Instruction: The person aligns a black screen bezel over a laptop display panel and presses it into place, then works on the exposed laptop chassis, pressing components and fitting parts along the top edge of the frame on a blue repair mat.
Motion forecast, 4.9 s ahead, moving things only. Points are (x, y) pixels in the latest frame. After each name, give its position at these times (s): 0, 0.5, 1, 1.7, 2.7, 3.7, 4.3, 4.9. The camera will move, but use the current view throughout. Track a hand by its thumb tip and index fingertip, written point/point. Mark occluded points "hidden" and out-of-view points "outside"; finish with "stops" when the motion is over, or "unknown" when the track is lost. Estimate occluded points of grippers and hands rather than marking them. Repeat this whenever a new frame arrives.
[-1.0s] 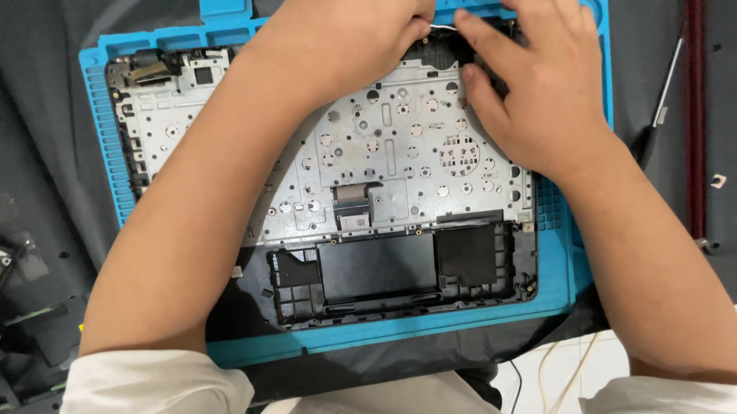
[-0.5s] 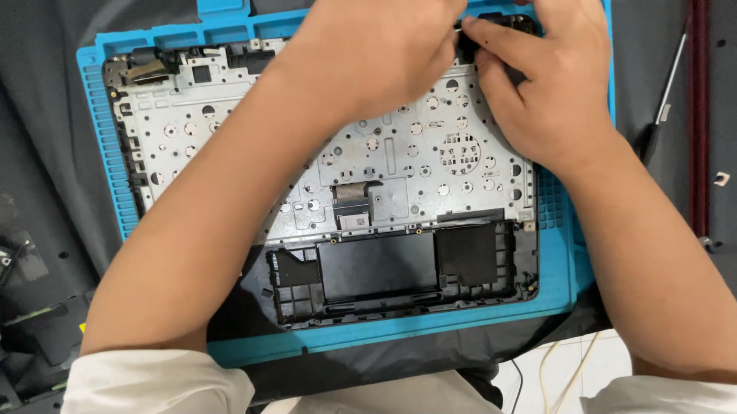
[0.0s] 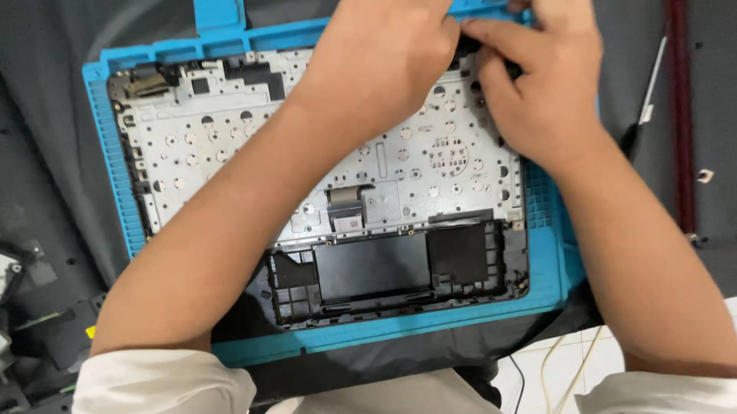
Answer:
thin white antenna wire: (445, 42) (448, 47) (435, 52) (419, 48) (426, 40) (430, 41) (420, 49) (410, 57)
left hand: (419, 46)/(417, 50) (419, 53)/(413, 47) (414, 52)/(404, 41) (392, 37)/(386, 35) (399, 40)/(395, 25) (405, 46)/(396, 41) (403, 52)/(406, 42) (405, 56)/(391, 48)
right hand: (502, 61)/(477, 31) (468, 70)/(460, 38) (461, 76)/(449, 54) (452, 82)/(434, 57) (486, 55)/(464, 35) (453, 86)/(440, 53) (446, 85)/(444, 47) (445, 87)/(443, 50)

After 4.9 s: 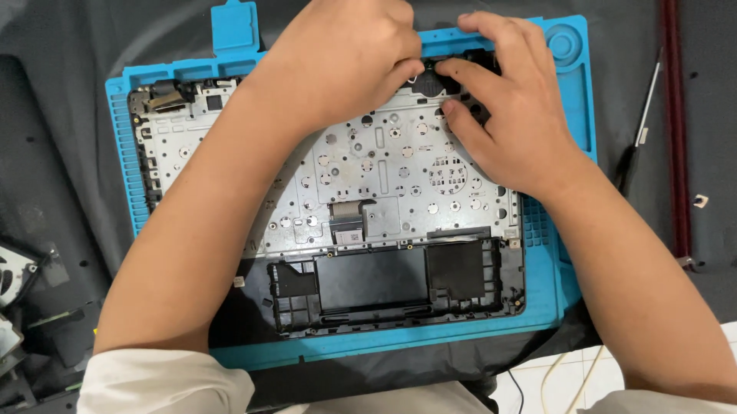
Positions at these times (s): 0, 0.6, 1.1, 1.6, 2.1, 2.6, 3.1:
thin white antenna wire: (415, 77) (429, 64) (423, 66) (424, 57) (428, 59) (425, 60) (422, 61)
left hand: (409, 76)/(396, 69) (388, 67)/(381, 66) (387, 71)/(377, 71) (388, 47)/(386, 48) (395, 79)/(387, 79) (396, 90)/(410, 56) (395, 97)/(409, 70)

